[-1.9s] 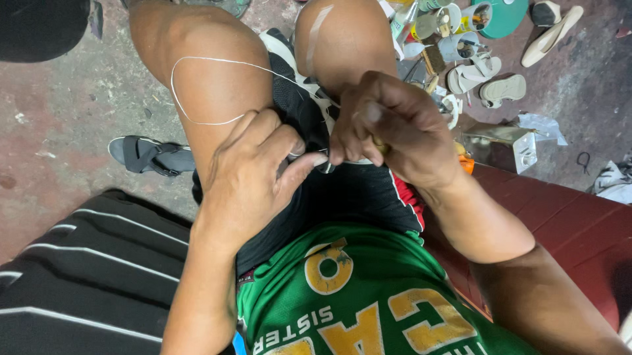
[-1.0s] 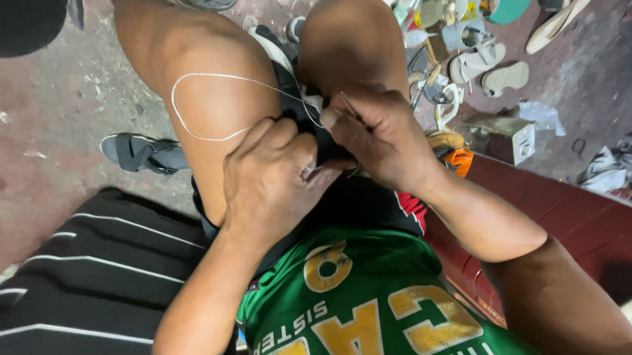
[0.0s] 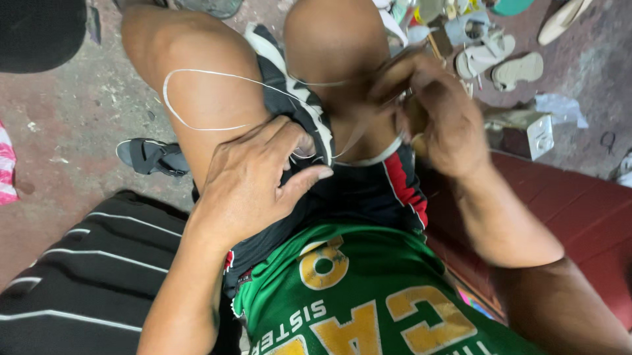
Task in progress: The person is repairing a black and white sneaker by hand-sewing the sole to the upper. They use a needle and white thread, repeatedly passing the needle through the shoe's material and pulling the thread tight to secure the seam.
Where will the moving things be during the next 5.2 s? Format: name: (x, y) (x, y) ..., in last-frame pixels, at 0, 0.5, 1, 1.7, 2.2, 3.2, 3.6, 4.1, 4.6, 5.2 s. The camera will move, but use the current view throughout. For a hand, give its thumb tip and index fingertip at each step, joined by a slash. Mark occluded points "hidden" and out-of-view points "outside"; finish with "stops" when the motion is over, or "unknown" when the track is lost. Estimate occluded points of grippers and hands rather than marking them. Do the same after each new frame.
black and white sneaker: (294, 99) (287, 95) (287, 93) (289, 97) (293, 98) (293, 103) (289, 98) (288, 94) (279, 103) (274, 100)
wooden-handled sewing awl: (415, 113) (351, 156) (350, 153) (350, 152) (354, 156) (392, 117) (393, 115) (393, 117) (343, 142) (333, 144)
white thread: (178, 71) (175, 84) (176, 86) (185, 86) (190, 85) (165, 106) (176, 92) (177, 92) (203, 82) (219, 73)
left hand: (324, 172)/(302, 145) (331, 172)/(304, 148) (334, 172)/(305, 149) (331, 164)/(311, 141) (333, 169)/(315, 141) (281, 165)/(270, 155) (310, 155)/(300, 147) (312, 165)/(304, 161) (291, 146)/(298, 138) (304, 156)/(301, 151)
right hand: (410, 90)/(407, 103) (364, 159)/(343, 145) (373, 158)/(348, 145) (378, 161)/(348, 146) (372, 156)/(355, 151) (377, 124)/(373, 125) (379, 125)/(375, 124) (376, 127)/(372, 126) (360, 136)/(351, 134) (362, 149)/(353, 148)

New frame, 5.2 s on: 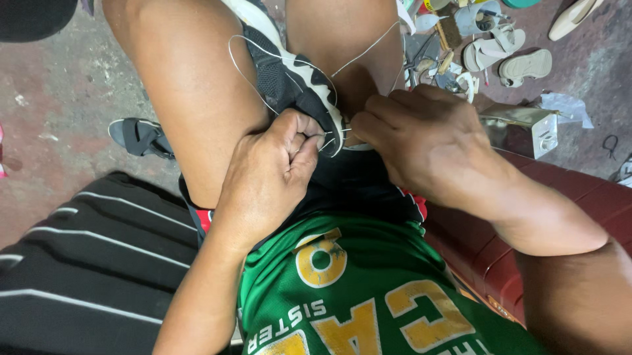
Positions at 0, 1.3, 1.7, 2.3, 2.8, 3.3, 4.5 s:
black and white sneaker: (288, 77) (291, 72) (281, 74) (287, 66) (294, 86) (304, 85) (300, 82)
wooden-handled sewing awl: (347, 130) (391, 142) (422, 146) (411, 143) (402, 140) (379, 127) hidden
white thread: (233, 41) (255, 44) (337, 159) (344, 164) (352, 141) (336, 134) (271, 84)
left hand: (315, 140)/(312, 135) (318, 149)/(321, 122) (342, 172)/(343, 97) (364, 179)/(317, 56) (281, 151)/(297, 121) (315, 138)/(287, 144) (310, 143)/(297, 135)
right hand: (376, 137)/(368, 135) (360, 195)/(358, 129) (384, 143)/(381, 147) (494, 60)/(506, 34) (377, 157)/(364, 105) (344, 155)/(366, 135) (333, 186)/(337, 83)

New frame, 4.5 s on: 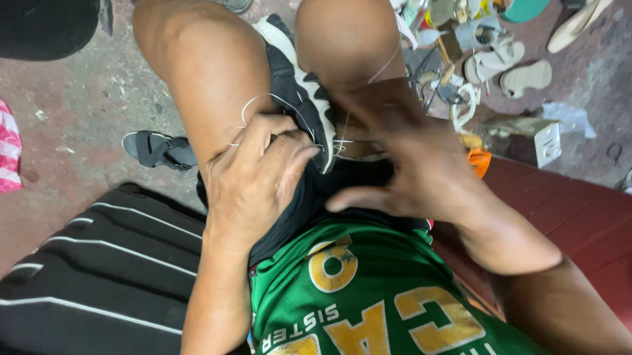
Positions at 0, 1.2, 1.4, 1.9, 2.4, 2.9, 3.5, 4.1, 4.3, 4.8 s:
black and white sneaker: (299, 94) (303, 86) (300, 85) (285, 69) (309, 88) (290, 65) (310, 66) (308, 53) (301, 56) (309, 54)
wooden-handled sewing awl: hidden (414, 122) (404, 127) (382, 137) (364, 145) (375, 148) (384, 146) (390, 160) (387, 156) (378, 147)
white thread: (272, 97) (354, 136) (257, 108) (265, 117) (319, 144) (292, 88) (208, 129) (230, 120) (226, 121) (244, 113)
left hand: (311, 152)/(298, 145) (325, 148)/(309, 138) (330, 152)/(308, 142) (325, 174)/(324, 144) (330, 166)/(320, 138) (344, 153)/(339, 116) (357, 147)/(332, 91) (362, 150)/(334, 120) (359, 156)/(325, 128) (359, 162)/(329, 132)
right hand: (335, 193)/(336, 94) (375, 133)/(379, 138) (338, 121)/(345, 139) (308, 114)/(329, 125) (337, 190)/(351, 118) (338, 161)/(352, 89) (352, 152)/(360, 95) (368, 178)/(375, 140) (456, 125)/(438, 120) (396, 156)/(378, 135)

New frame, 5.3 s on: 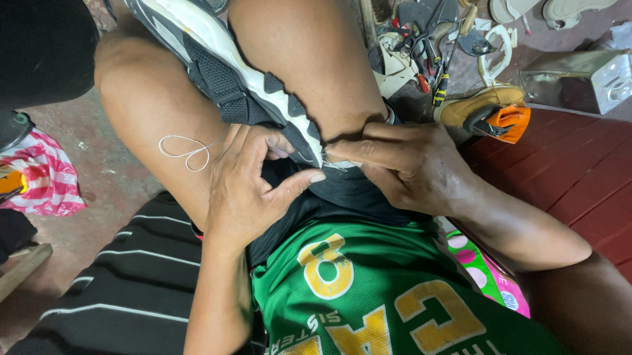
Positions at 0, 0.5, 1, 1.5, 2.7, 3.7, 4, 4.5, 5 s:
black and white sneaker: (240, 79) (235, 76) (246, 81) (247, 85) (292, 70) (232, 86) (231, 86) (227, 86) (241, 85)
wooden-handled sewing awl: (338, 156) (334, 151) (332, 149) (349, 145) (405, 112) (369, 133) (343, 148) (317, 154) (321, 159)
white thread: (188, 153) (185, 155) (183, 153) (183, 155) (274, 165) (286, 180) (301, 166) (304, 169) (312, 171)
left hand: (323, 176)/(285, 151) (316, 166)/(285, 148) (314, 166)/(285, 146) (312, 168)/(282, 150) (262, 164)/(252, 159) (240, 213)/(245, 210) (278, 158)/(282, 155) (293, 164)/(293, 160) (297, 168)/(297, 166)
right hand: (362, 162)/(334, 146) (374, 159)/(342, 147) (361, 146)/(339, 143) (341, 147)/(340, 148) (382, 116)/(383, 114) (346, 143)/(341, 138) (344, 147)/(339, 144) (337, 161)/(331, 158) (337, 165)/(342, 157)

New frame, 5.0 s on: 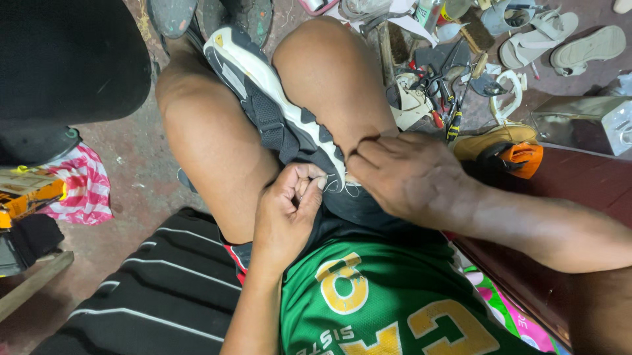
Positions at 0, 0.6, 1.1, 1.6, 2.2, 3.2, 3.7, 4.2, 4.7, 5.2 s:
black and white sneaker: (276, 106) (272, 116) (281, 109) (276, 113) (273, 112) (261, 120) (258, 108) (257, 116) (267, 119) (261, 121)
wooden-handled sewing awl: (344, 173) (381, 162) hidden hidden (348, 194) (373, 201) (331, 209) (359, 198) (390, 186) (345, 172)
white thread: (334, 184) (346, 178) (351, 184) (348, 184) (314, 186) (321, 197) (301, 213) (330, 208) (337, 186) (314, 176)
left hand: (320, 181)/(320, 179) (289, 191)/(280, 182) (335, 199)/(333, 188) (325, 195)/(321, 191) (297, 183)/(288, 172) (287, 203)/(295, 172) (332, 210)/(286, 162) (355, 225)/(274, 144) (277, 207)/(274, 192) (291, 186)/(285, 188)
right hand: (358, 178)/(362, 171) (375, 171)/(416, 163) (356, 200)/(388, 182) (349, 198)/(383, 179) (334, 203)/(337, 193) (353, 221)/(357, 211) (319, 221)/(323, 203) (466, 52)/(477, 35) (379, 198)/(363, 163) (315, 193)/(314, 145)

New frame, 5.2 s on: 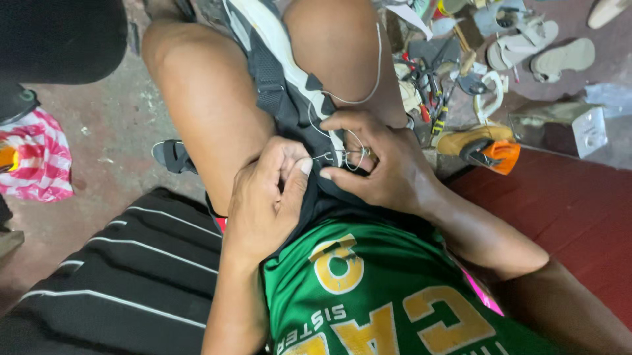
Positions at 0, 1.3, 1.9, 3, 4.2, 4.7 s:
black and white sneaker: (288, 84) (283, 95) (288, 93) (298, 84) (302, 79) (305, 86)
wooden-handled sewing awl: (361, 152) hidden (367, 154) (389, 103) (359, 154) (362, 151)
white thread: (331, 153) (211, 150) (213, 142) (230, 144) (226, 141) (223, 145)
left hand: (308, 160)/(302, 161) (312, 167)/(286, 178) (308, 173)/(297, 155) (340, 162)/(303, 160) (337, 164)/(315, 153) (342, 166)/(319, 151)
right hand: (327, 172)/(333, 120) (351, 158)/(341, 153) (361, 165)/(367, 153) (377, 121)/(373, 144) (388, 166)/(362, 145) (383, 157)/(364, 146)

